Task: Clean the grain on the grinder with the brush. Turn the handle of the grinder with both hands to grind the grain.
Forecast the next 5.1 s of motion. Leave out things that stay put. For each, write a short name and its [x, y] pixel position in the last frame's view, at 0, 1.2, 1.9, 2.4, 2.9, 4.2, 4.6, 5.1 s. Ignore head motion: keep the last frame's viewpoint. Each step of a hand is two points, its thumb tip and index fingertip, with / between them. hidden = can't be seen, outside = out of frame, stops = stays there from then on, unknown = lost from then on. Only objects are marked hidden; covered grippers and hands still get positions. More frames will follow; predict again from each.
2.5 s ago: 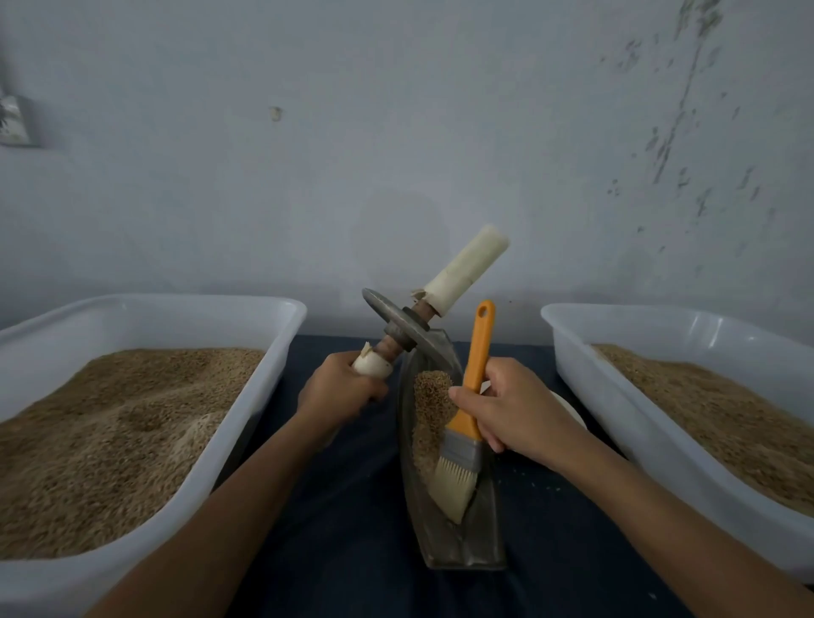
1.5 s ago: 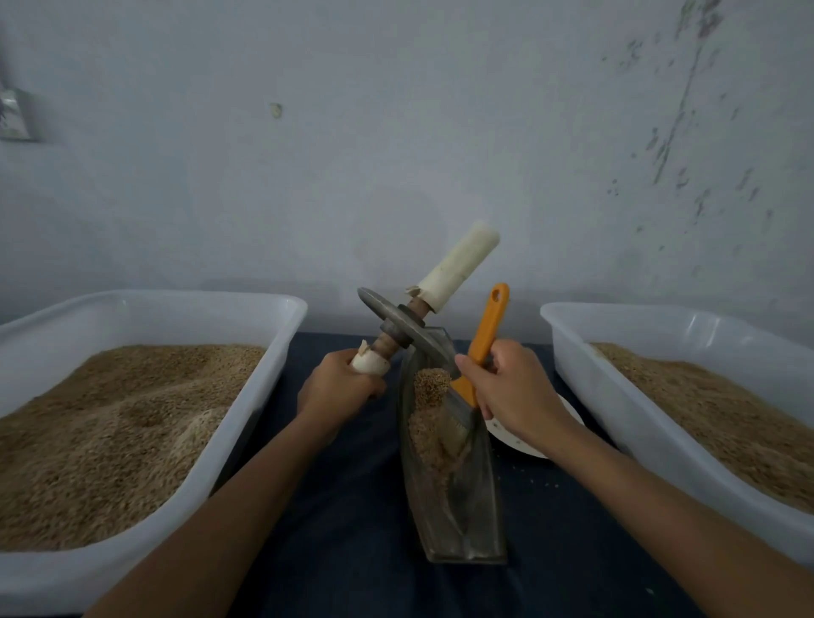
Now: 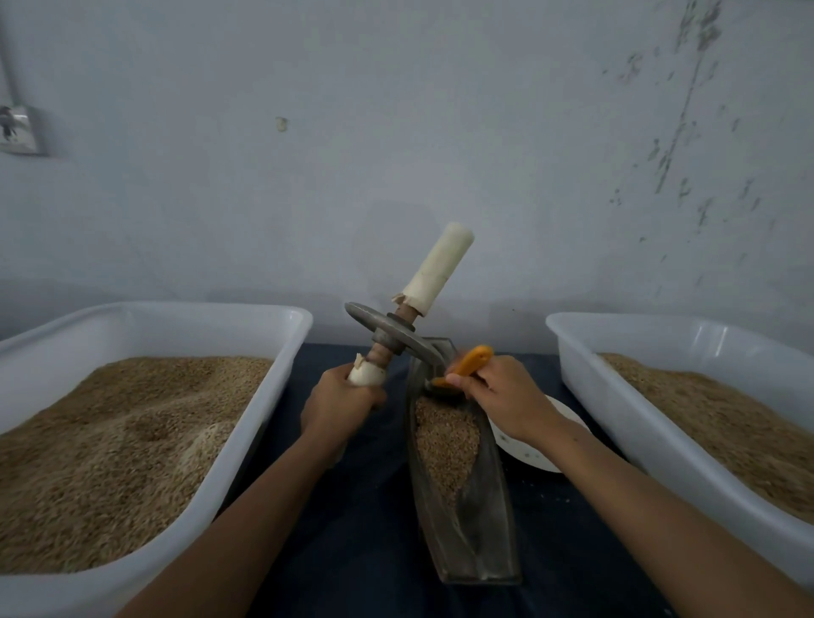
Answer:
metal grinding wheel with two handles: [396, 333] [395, 334] [405, 336] [407, 334] [452, 371] [452, 401] [444, 392] [446, 407]
orange-handled brush: [458, 373] [540, 392] [556, 461] [581, 466] stops
left hand: [382, 398]/[376, 382] [380, 396]/[375, 388] [387, 399]/[380, 384] [383, 391]/[376, 385] [399, 382]/[387, 380] [394, 406]/[387, 394] [395, 389]/[391, 378] [385, 420]/[388, 403]
right hand: [448, 374]/[452, 388] [526, 389]/[525, 397] [572, 488]/[538, 456] [583, 406]/[553, 377] [533, 367]/[508, 345] [504, 406]/[489, 402] [493, 387]/[482, 380] [496, 413]/[483, 404]

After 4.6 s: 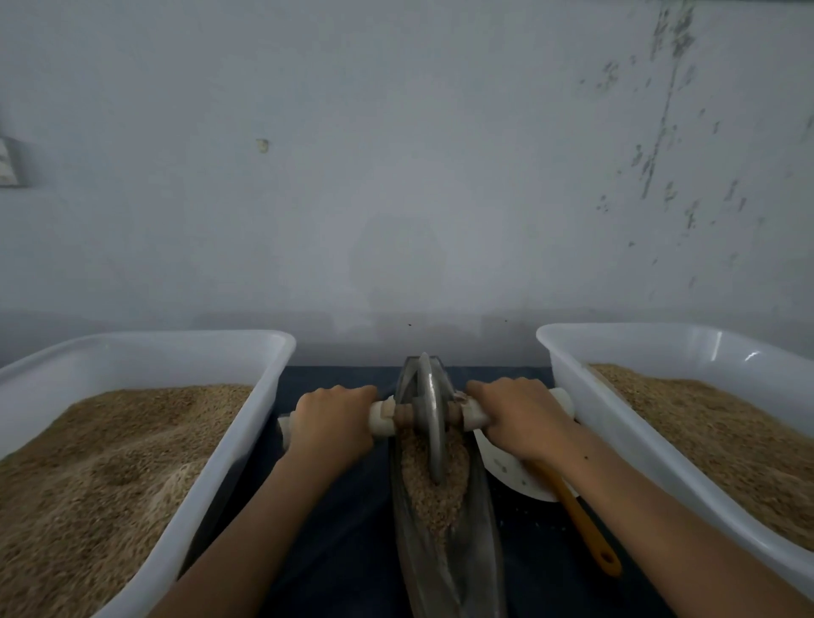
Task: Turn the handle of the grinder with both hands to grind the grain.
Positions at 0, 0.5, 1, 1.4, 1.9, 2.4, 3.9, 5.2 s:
metal grinding wheel with two handles: [431, 415] [434, 432] [428, 419] [436, 434] [427, 425] [437, 419] [434, 420] [428, 422]
left hand: [380, 414]/[375, 404] [371, 448]/[374, 429] [377, 423]/[374, 413] [368, 446]/[367, 430] [371, 431]/[365, 424] [379, 419]/[368, 399] [378, 417]/[367, 409] [373, 423]/[362, 417]
right hand: [481, 408]/[470, 401] [486, 436]/[473, 427] [474, 410]/[468, 398] [488, 441]/[478, 428] [482, 424]/[481, 415] [483, 424]/[476, 403] [479, 413]/[480, 408] [481, 412]/[482, 409]

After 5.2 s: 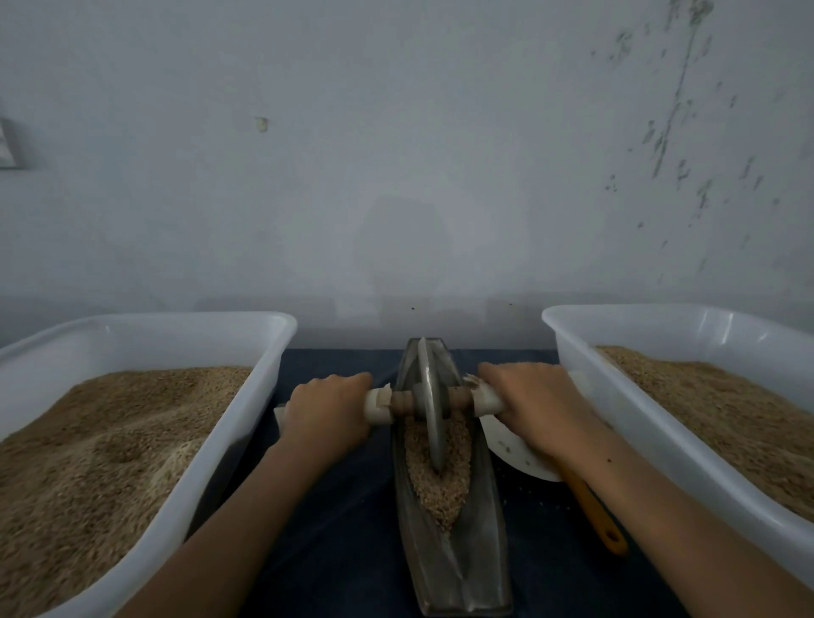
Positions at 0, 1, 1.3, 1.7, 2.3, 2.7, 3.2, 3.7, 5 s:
left hand: [375, 403]/[365, 397] [372, 418]/[364, 405] [366, 439]/[359, 417] [371, 407]/[363, 398] [374, 397]/[363, 390] [364, 435]/[357, 417] [365, 420]/[358, 411] [374, 401]/[361, 395] [366, 417]/[360, 406]
right hand: [485, 393]/[486, 389] [484, 399]/[485, 393] [492, 410]/[487, 405] [485, 396]/[488, 389] [488, 388]/[487, 386] [494, 413]/[486, 408] [494, 403]/[491, 399] [489, 387]/[485, 382] [495, 395]/[491, 396]

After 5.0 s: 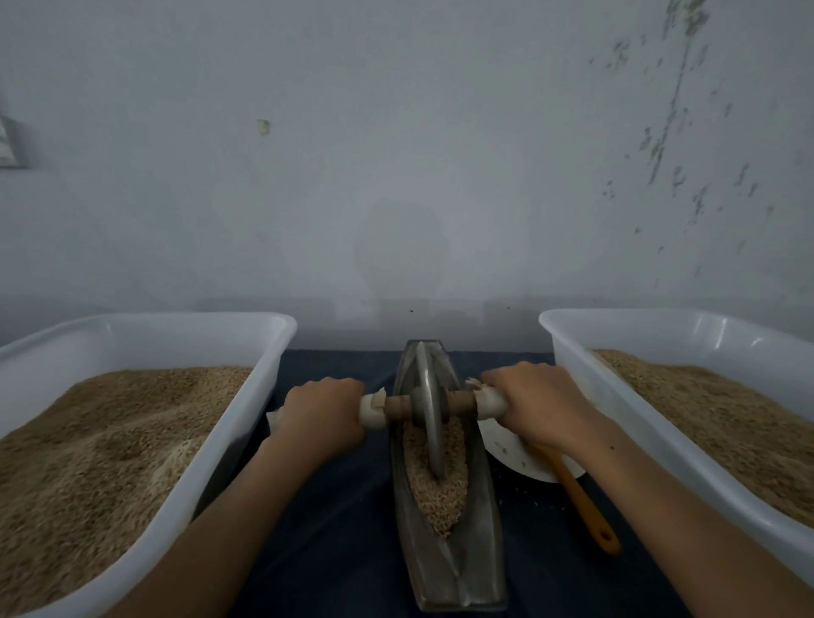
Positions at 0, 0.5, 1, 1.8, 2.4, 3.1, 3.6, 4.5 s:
left hand: [364, 417]/[358, 407] [362, 442]/[357, 421] [371, 405]/[363, 398] [377, 402]/[369, 390] [373, 398]/[366, 387] [372, 401]/[362, 394] [366, 425]/[360, 414] [368, 399]/[361, 392]
right hand: [492, 397]/[488, 398] [498, 417]/[486, 408] [484, 392]/[486, 388] [479, 396]/[481, 391] [483, 394]/[485, 390] [487, 390]/[486, 387] [488, 408]/[483, 405] [483, 390]/[481, 389]

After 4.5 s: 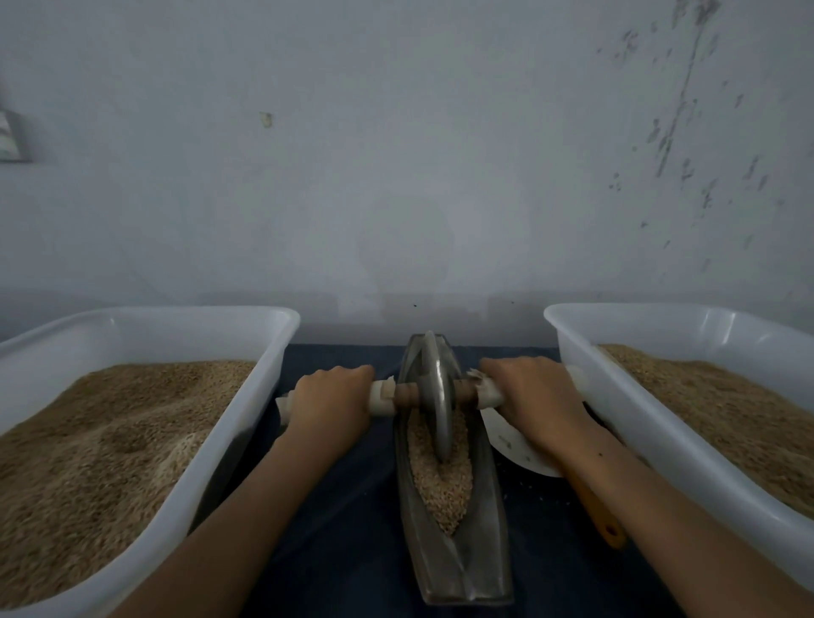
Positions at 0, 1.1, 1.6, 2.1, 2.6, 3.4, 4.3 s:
left hand: [372, 393]/[365, 387] [365, 427]/[359, 411] [369, 398]/[361, 394] [369, 406]/[362, 400] [365, 434]/[359, 415] [362, 437]/[357, 417] [371, 402]/[364, 394]
right hand: [488, 384]/[486, 383] [498, 418]/[484, 408] [489, 385]/[489, 385] [489, 393]/[490, 393] [501, 422]/[486, 411] [501, 413]/[488, 408] [490, 393]/[492, 396]

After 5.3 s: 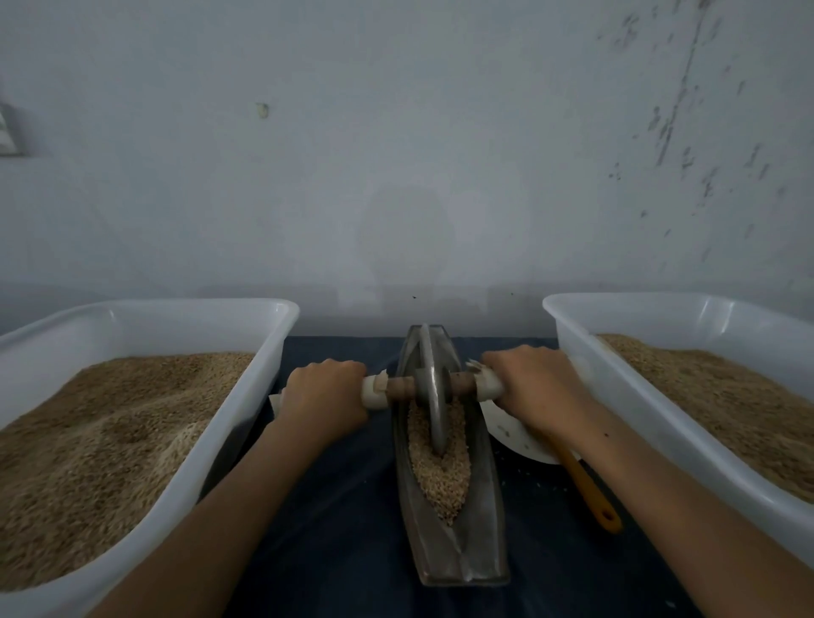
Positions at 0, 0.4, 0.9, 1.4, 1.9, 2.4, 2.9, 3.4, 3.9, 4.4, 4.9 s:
left hand: [367, 398]/[360, 391] [363, 418]/[356, 402] [366, 407]/[359, 390] [371, 382]/[367, 370] [367, 396]/[362, 387] [368, 396]/[363, 383] [374, 388]/[365, 377] [368, 398]/[361, 388] [364, 422]/[358, 400] [374, 386]/[366, 375] [367, 390]/[360, 384]
right hand: [489, 378]/[490, 379] [494, 387]/[488, 387] [502, 425]/[491, 403] [492, 381]/[491, 383] [490, 384]/[490, 385] [505, 427]/[491, 406] [491, 382]/[491, 383] [495, 387]/[490, 386] [501, 421]/[486, 405] [493, 383]/[489, 382] [490, 380]/[492, 382]

